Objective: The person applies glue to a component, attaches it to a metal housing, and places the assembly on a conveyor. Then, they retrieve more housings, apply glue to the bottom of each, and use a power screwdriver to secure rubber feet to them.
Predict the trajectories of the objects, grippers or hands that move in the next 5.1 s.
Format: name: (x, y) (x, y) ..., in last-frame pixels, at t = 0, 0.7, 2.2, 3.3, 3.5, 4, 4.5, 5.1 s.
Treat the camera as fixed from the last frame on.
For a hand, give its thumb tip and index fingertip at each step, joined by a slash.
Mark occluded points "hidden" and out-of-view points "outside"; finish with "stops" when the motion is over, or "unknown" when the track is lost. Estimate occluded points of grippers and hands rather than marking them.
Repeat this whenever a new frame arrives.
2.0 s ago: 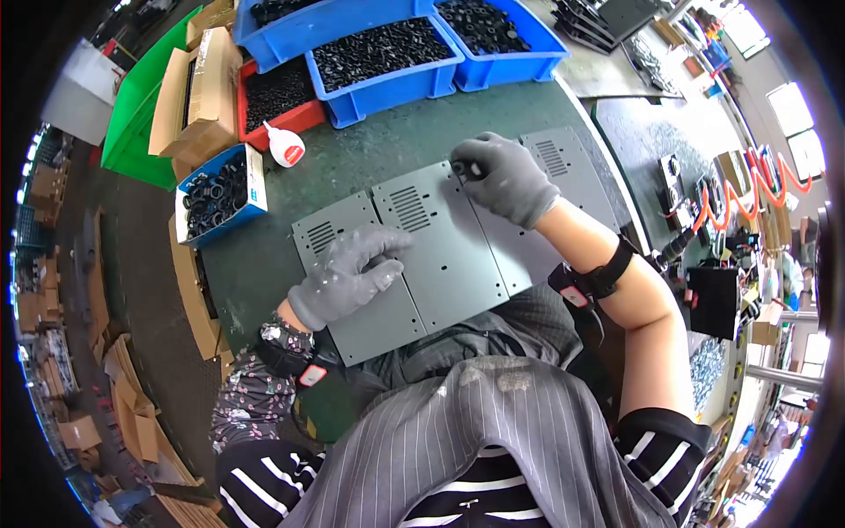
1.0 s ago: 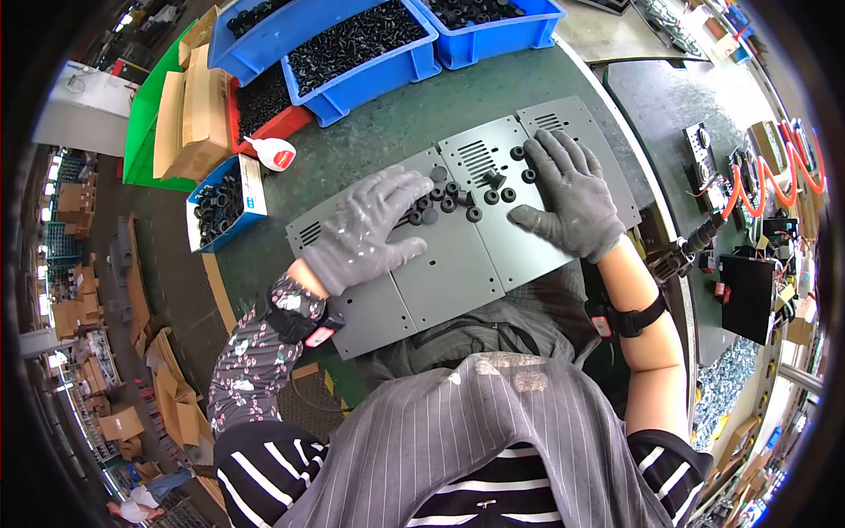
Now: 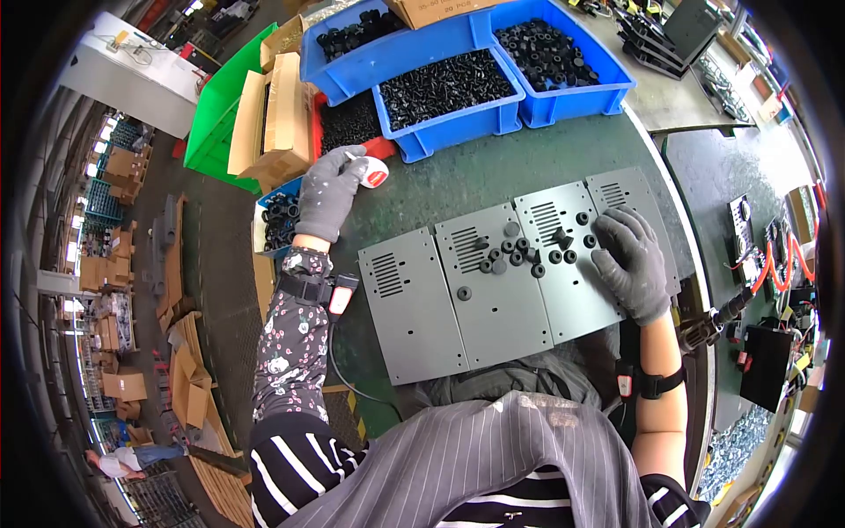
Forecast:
pneumatic power screwdriver: (704, 329) (704, 329) (707, 321) (701, 307) (617, 306) (598, 332) (627, 291) (523, 227)
handful of small black screws: hidden (334, 129) (311, 139) (443, 314) (462, 328) (459, 334) hidden hidden
black rubber foot: (463, 293) (463, 293) (463, 293) (463, 293) (463, 293) (463, 293) (463, 293) (408, 241)
left hand: (364, 164)/(361, 152) (346, 121)/(336, 115) (302, 127)/(312, 114) (441, 283)/(467, 278) (464, 299)/(488, 296) (472, 304)/(498, 298) (446, 291)/(466, 297) (410, 251)/(408, 233)
right hand: (599, 256)/(607, 224) (596, 257)/(607, 227) (689, 344)/(712, 323) (728, 323)/(733, 229) (648, 310)/(658, 220) (602, 354)/(642, 292) (673, 273)/(668, 224) (548, 193)/(538, 148)

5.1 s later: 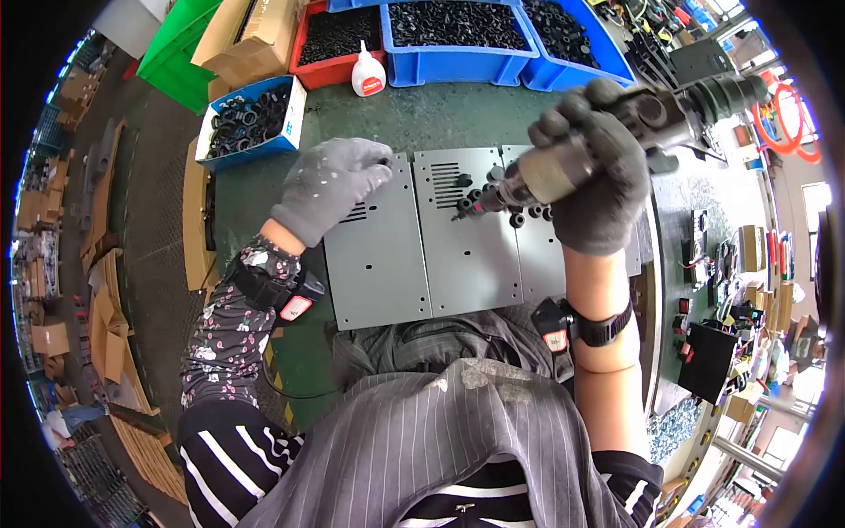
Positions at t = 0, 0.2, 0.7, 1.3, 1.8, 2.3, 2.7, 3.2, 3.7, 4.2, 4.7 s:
pneumatic power screwdriver: (594, 145) (536, 74) (426, 35) (499, 44) (637, 200) (668, 242) (661, 224) (658, 196) (596, 118) (521, 63) (455, 46)
handful of small black screws: hidden hidden hidden hidden (403, 231) (434, 253) (443, 242) hidden hidden hidden hidden
black rubber foot: hidden hidden hidden hidden hidden hidden (472, 181) (443, 153) (422, 171) (419, 166) (420, 163)
left hand: (388, 173)/(386, 156) (400, 177)/(400, 158) (401, 175)/(391, 163) (377, 146)/(384, 140) (416, 182)/(439, 202) (454, 205)/(439, 245) (469, 185)/(468, 241) (443, 160)/(442, 143) (417, 177)/(416, 161) (425, 173)/(419, 157) (423, 173)/(408, 161)
right hand: (606, 128)/(596, 88) (506, 59)/(518, 43) (370, 79)/(381, 52) (419, 78)/(433, 41) (650, 202)/(661, 135) (690, 250)/(701, 186) (699, 223)/(702, 175) (673, 184)/(676, 144) (571, 101)/(579, 75) (460, 73)/(474, 47) (392, 87)/(405, 63)

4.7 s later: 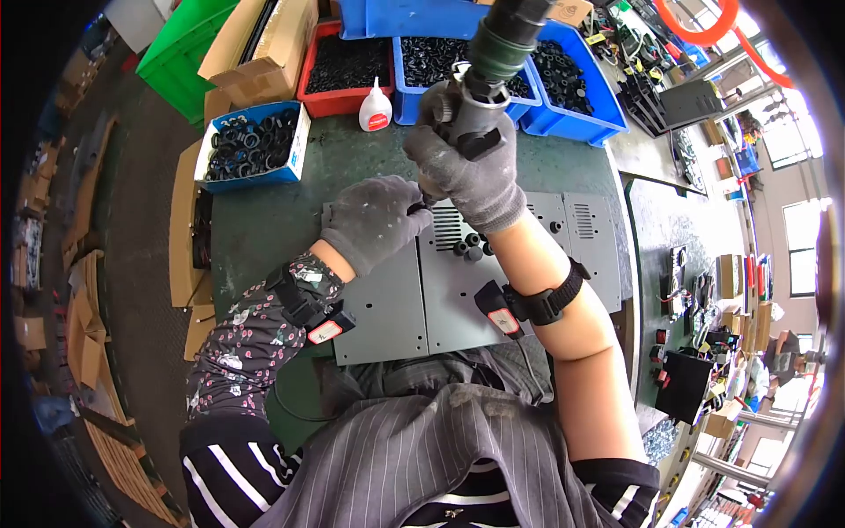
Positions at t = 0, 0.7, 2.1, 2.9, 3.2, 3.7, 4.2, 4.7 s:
pneumatic power screwdriver: (478, 106) (627, 244) (662, 308) (662, 289) (658, 277) (652, 225) (590, 135) (586, 131)
handful of small black screws: hidden (393, 264) (470, 292) hidden hidden hidden hidden hidden
black rubber foot: hidden hidden (509, 224) (509, 224) (494, 211) (494, 198) stops
left hand: (424, 216)/(411, 203) (410, 228)/(431, 233) (488, 257)/(512, 254) (497, 237)/(504, 241) (493, 217)/(486, 204) (496, 207)/(494, 189) (497, 213)/(486, 199) (494, 212)/(486, 196)
right hand: (414, 141)/(427, 116) (606, 229)/(622, 190) (668, 314)/(677, 273) (678, 290)/(687, 257) (671, 272)/(679, 243) (647, 209)/(654, 182) (539, 140)/(553, 125) (540, 139)/(552, 125)

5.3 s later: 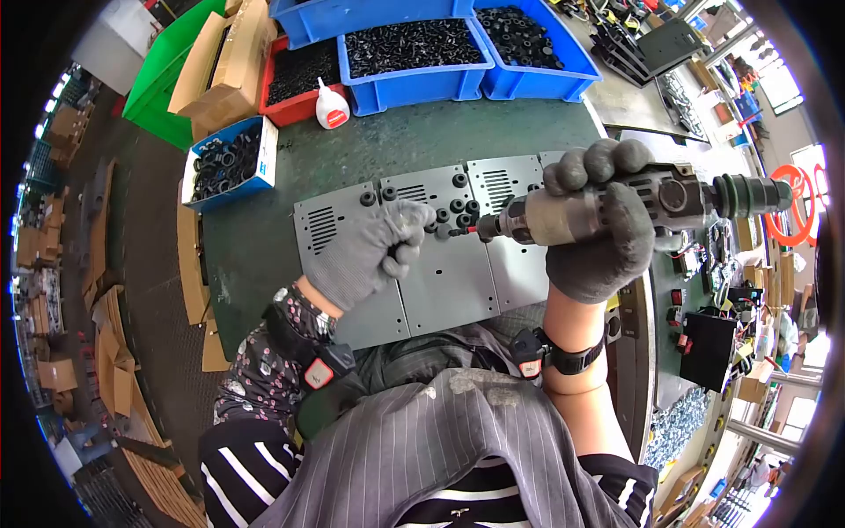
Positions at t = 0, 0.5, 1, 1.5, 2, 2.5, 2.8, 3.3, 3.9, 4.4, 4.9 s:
pneumatic power screwdriver: (621, 209) (614, 231) (618, 213) (539, 154) (316, 84) (244, 112) (252, 107) (238, 124) (466, 171) (670, 291) (679, 289)
handful of small black screws: (395, 249) (410, 271) hidden hidden hidden hidden hidden hidden (269, 263) (449, 285) (467, 288)
black rubber foot: (430, 226) (421, 223) (413, 220) (318, 215) (297, 220) (293, 216) (295, 221) stops
left hand: (414, 204)/(428, 220) (421, 217)/(425, 254) (417, 220)/(416, 218) (326, 226)/(328, 206) (299, 224)/(296, 208) (298, 217)/(291, 210) (296, 223)/(291, 218) (299, 224)/(293, 223) (264, 230)/(287, 220) (465, 251)/(485, 238) (483, 255)/(504, 248)
right hand: (622, 201)/(626, 149) (632, 233)/(640, 163) (641, 198)/(640, 160) (539, 133)/(536, 92) (274, 104)/(291, 77) (215, 163)/(223, 135) (218, 165)/(226, 132) (215, 177)/(217, 141) (411, 170)/(433, 108) (693, 296)/(707, 231) (695, 292)/(708, 247)

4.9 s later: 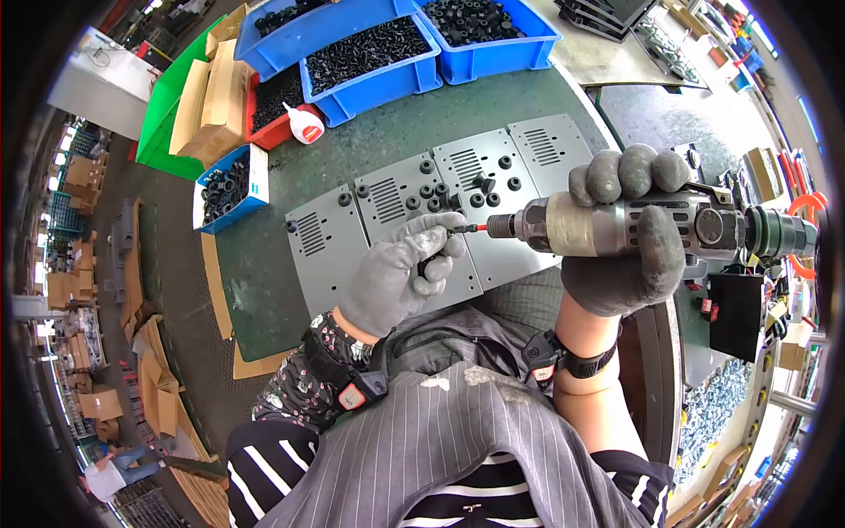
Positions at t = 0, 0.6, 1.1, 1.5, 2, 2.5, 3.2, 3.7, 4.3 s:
pneumatic power screwdriver: (636, 227) (623, 198) (614, 177) (605, 147) (473, 33) (434, 37) (640, 172) (664, 212) (673, 223)
handful of small black screws: (424, 267) hidden hidden hidden hidden hidden (415, 225) (459, 248) hidden
black rubber foot: (425, 191) (425, 191) (422, 187) (431, 170) (439, 158) stops
left hand: (433, 231)/(458, 222) (419, 206)/(433, 206) (417, 195)/(416, 179) (425, 175)/(427, 168) (444, 161)/(435, 152) (444, 161)/(434, 153) (427, 183)/(454, 189) (468, 195)/(485, 244) (499, 193)/(489, 253)
right hand: (658, 226)/(668, 168) (663, 184)/(650, 147) (632, 158)/(625, 128) (607, 124)/(600, 93) (422, 65)/(436, 46) (402, 69)/(410, 51) (641, 172)/(643, 118) (690, 215)/(695, 161) (690, 232)/(697, 192)

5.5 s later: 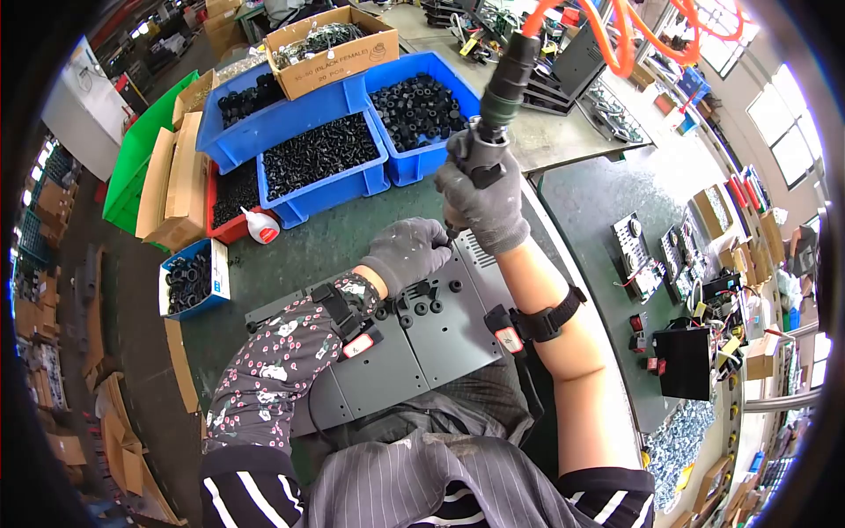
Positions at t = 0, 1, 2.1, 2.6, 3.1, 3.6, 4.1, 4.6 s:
pneumatic power screwdriver: (486, 148) (456, 153) (582, 357) (602, 379) (616, 343) (608, 232) (540, 154) (490, 146)
handful of small black screws: hidden hidden (388, 368) (428, 370) (444, 352) hidden hidden hidden
black rubber foot: hidden (447, 289) (447, 289) (447, 289) (447, 289) (455, 252) (466, 232) (461, 230)
left hand: (446, 252)/(441, 244) (442, 254)/(438, 242) (404, 338)/(422, 330) (435, 339)/(462, 340) (458, 320)/(474, 321) (453, 263)/(451, 249) (466, 245)/(460, 234) (462, 241)/(453, 233)
right hand: (441, 170)/(453, 149) (418, 187)/(424, 163) (598, 363)/(613, 301) (621, 391)/(641, 334) (636, 337)/(646, 299) (596, 214)/(602, 194) (494, 163)/(507, 144) (456, 167)/(466, 142)

